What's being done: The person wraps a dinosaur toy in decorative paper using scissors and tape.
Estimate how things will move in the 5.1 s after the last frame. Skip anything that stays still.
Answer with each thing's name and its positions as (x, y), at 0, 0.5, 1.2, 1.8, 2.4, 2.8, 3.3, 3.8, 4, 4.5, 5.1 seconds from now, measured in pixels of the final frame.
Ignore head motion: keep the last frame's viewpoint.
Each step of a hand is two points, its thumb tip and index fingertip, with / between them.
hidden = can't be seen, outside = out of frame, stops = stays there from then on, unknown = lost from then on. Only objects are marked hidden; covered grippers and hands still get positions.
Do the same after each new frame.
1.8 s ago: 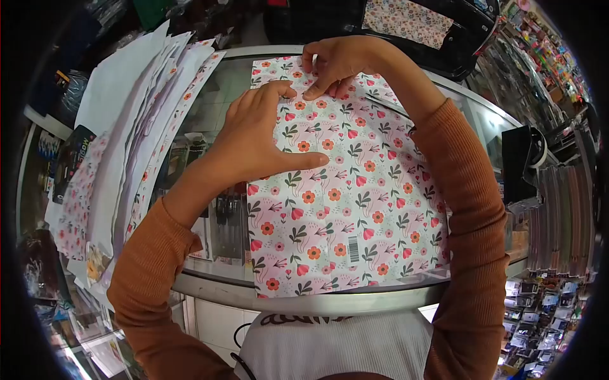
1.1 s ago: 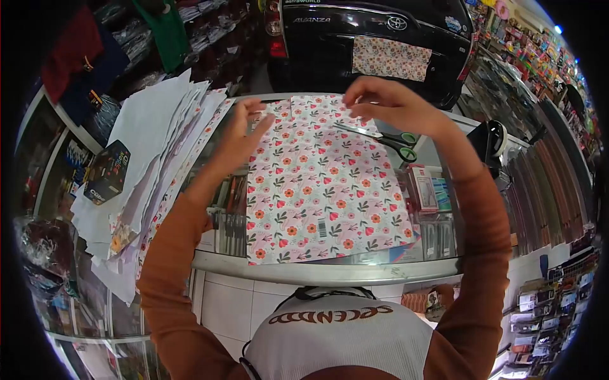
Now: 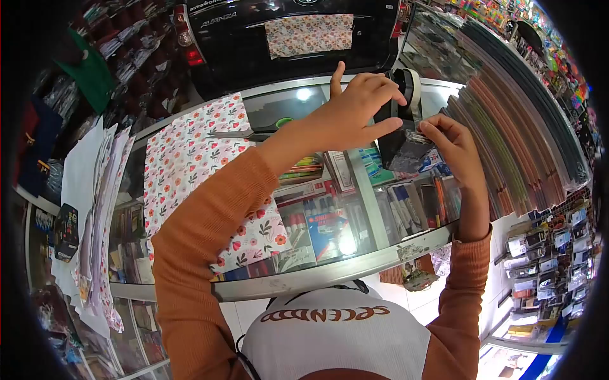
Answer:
floral wrapping paper sheet: (205, 176) (205, 176) (205, 176) (205, 176) (205, 176) (205, 176) (217, 192) (204, 195) (211, 194) (206, 192) (200, 189)
piece of clear tape: hidden (424, 115) (428, 134) (425, 160) (422, 165) (341, 184) (166, 130) (170, 147) (170, 153) (172, 157) (169, 159)
left hand: (396, 129)/(400, 107) (403, 128)/(415, 93) (404, 123)/(414, 84) (415, 149)/(429, 100) unknown
right hand: (422, 125)/(416, 127) (430, 120)/(422, 126) (431, 140)/(432, 142) (420, 165)/(420, 172) (414, 173)/(418, 180) (355, 195)/(346, 182) (168, 135)/(167, 130) (173, 149)/(171, 147) (173, 155)/(170, 152) (176, 161)/(173, 157) (173, 162)/(170, 158)

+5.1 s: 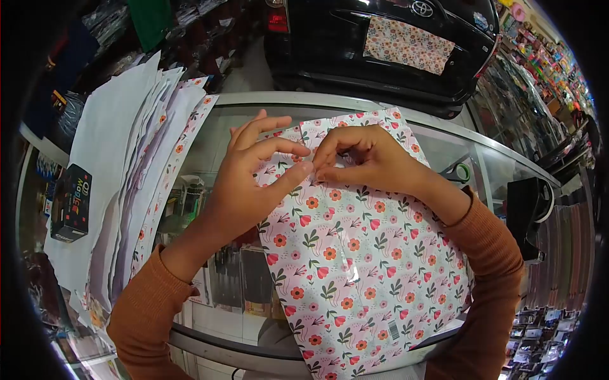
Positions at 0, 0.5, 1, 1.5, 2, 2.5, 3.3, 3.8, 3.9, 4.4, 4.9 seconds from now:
piece of clear tape: (312, 171) (311, 168) (310, 152) (311, 149) (315, 165) (316, 172) (315, 176) (314, 175) (314, 174) (312, 171) (311, 160)
left hand: (300, 174)/(301, 156) (300, 168)/(293, 163) (289, 161)/(301, 153) (291, 166)/(299, 143) (315, 207)/(306, 137) (320, 209)/(303, 135) (315, 208)/(305, 133) stops
right hand: (321, 180)/(315, 171) (324, 169)/(310, 163) (332, 155)/(310, 148) (318, 158)/(314, 153) (323, 168)/(317, 163) (322, 178)/(317, 171) (324, 183)/(320, 171) (325, 184)/(323, 168) (325, 182)/(323, 166) (317, 179)/(320, 173) (318, 177)/(303, 146)

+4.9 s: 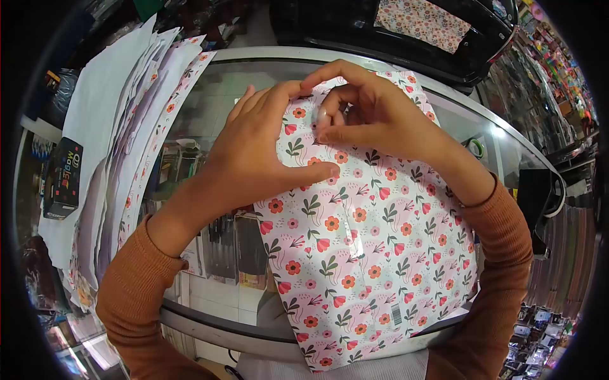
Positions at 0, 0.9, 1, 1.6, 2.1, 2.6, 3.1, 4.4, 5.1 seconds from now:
floral wrapping paper sheet: (365, 213) (363, 213) (364, 213) (366, 215) (370, 218) (322, 198) (367, 279) (388, 294) (376, 273)
green-handled scissors: (474, 147) (474, 147) (474, 147) (474, 147) (474, 147) (425, 160) (471, 167) stops
piece of clear tape: (316, 116) (314, 116) (317, 117) (313, 103) (309, 90) hidden hidden hidden hidden
left hand: (317, 170)/(308, 88) (318, 173)/(300, 88) (319, 175)/(301, 87) (324, 173)/(298, 84) (325, 173)/(297, 83) (273, 134)/(248, 85) (219, 220)/(183, 199) (273, 360)/(279, 356) (273, 351)/(292, 349)
right hand: (323, 135)/(306, 99) (324, 130)/(295, 80) (322, 133)/(291, 81) (312, 120)/(298, 73) (306, 106)/(301, 72) (415, 160)/(410, 129) (436, 316)/(447, 271) (438, 336)/(444, 325) (439, 333)/(417, 333)

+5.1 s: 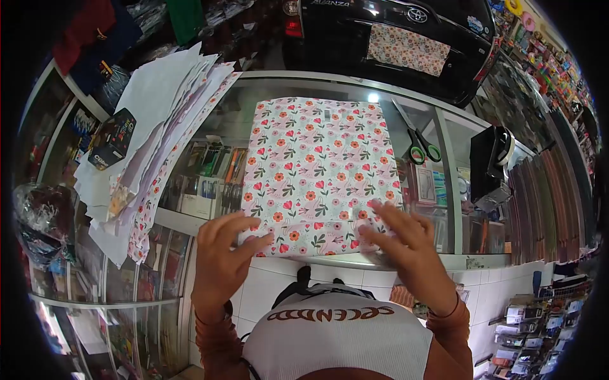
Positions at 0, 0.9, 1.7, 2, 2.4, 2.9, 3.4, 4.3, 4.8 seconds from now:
floral wrapping paper sheet: (322, 171) (360, 200) (270, 256) (349, 221) (342, 184) (336, 176) (330, 179) (327, 178) (347, 181)
left hand: (250, 242)/(264, 233) (338, 244)/(324, 217) (325, 233)/(319, 212) (339, 243)/(333, 222) (326, 236)/(320, 213) (319, 242)/(306, 223) (316, 239)/(304, 223) (289, 240)/(296, 221) (356, 249)/(335, 201)
right hand: (394, 249)/(365, 232) (408, 253)/(394, 224) (411, 253)/(396, 223) (415, 245)/(401, 225) (407, 257)/(404, 229) (380, 231)/(388, 212) (383, 233)/(378, 207) (348, 270)/(360, 230) (403, 292)/(419, 250)

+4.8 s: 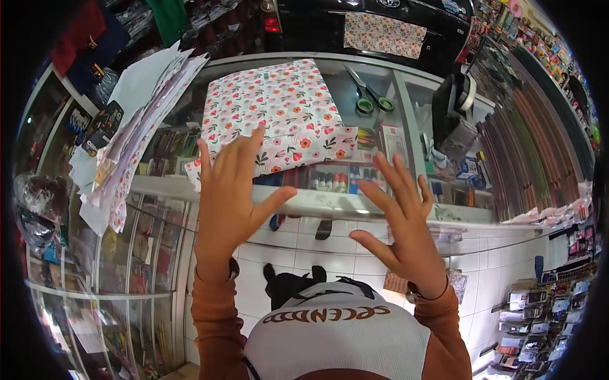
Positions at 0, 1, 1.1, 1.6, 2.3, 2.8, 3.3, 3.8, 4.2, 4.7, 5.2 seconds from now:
floral wrapping paper sheet: (271, 116) (302, 155) hidden hidden hidden hidden (301, 136) (278, 158) (282, 184) (267, 170) (267, 169)
packaged green dinosaur toy: hidden (428, 296) (428, 296) (428, 296) (423, 298) (425, 297) (447, 297) (417, 342) (290, 86) (277, 123) (279, 129)
left hand: (289, 185)/(263, 136) (304, 187)/(280, 160) (282, 179)/(261, 152) (284, 177)/(264, 148) (275, 169)/(252, 147) (265, 159)/(249, 146) (290, 184)/(270, 153) (313, 223)/(305, 181) (296, 223)/(304, 195) (281, 226)/(285, 190) (268, 221)/(278, 185)
right hand: (350, 236)/(359, 183) (419, 310)/(422, 301) (423, 310)/(423, 302) (431, 301)/(430, 300) (421, 299)/(419, 301) (429, 300)/(426, 303) (453, 300)/(453, 302) (484, 294)/(488, 280) (248, 5)/(245, 9) (246, 82)/(251, 84) (250, 91)/(254, 92)

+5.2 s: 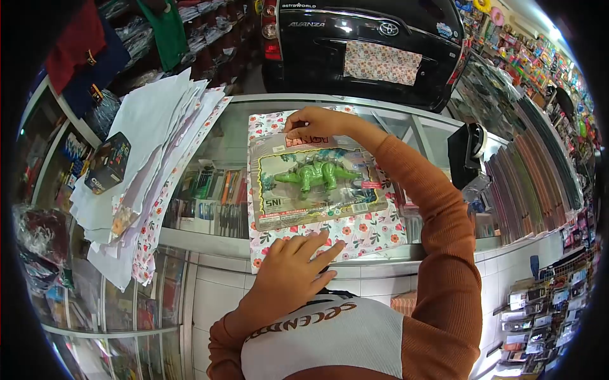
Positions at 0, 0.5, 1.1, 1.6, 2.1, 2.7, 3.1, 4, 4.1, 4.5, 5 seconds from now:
floral wrapping paper sheet: (328, 228) (330, 227) (332, 226) (332, 226) (330, 227) (339, 216) (340, 235) (322, 204) (317, 187) (298, 182) (314, 193)
packaged green dinosaur toy: (317, 179) (317, 180) (318, 180) (317, 176) (315, 177) (313, 155) (319, 172) (310, 127) (281, 106) (160, 137) (283, 134)
left hand: (332, 275)/(343, 244) (331, 274)/(339, 246) (331, 274)/(340, 246) (330, 275)/(341, 244) (334, 276)/(340, 244) (333, 282)/(338, 238) (334, 283)/(329, 240) (331, 284)/(327, 247) (331, 283)/(327, 247) (330, 280)/(329, 244) (320, 271)/(320, 248)
right hand: (286, 138)/(287, 138) (290, 139)/(283, 130) (313, 140)/(308, 131) (306, 141)/(304, 131) (306, 143)/(301, 139) (340, 120)/(339, 119) (354, 155)/(370, 159) (347, 90)/(334, 91) (325, 76)/(314, 78) (186, 111)/(183, 117) (321, 106)/(313, 112)

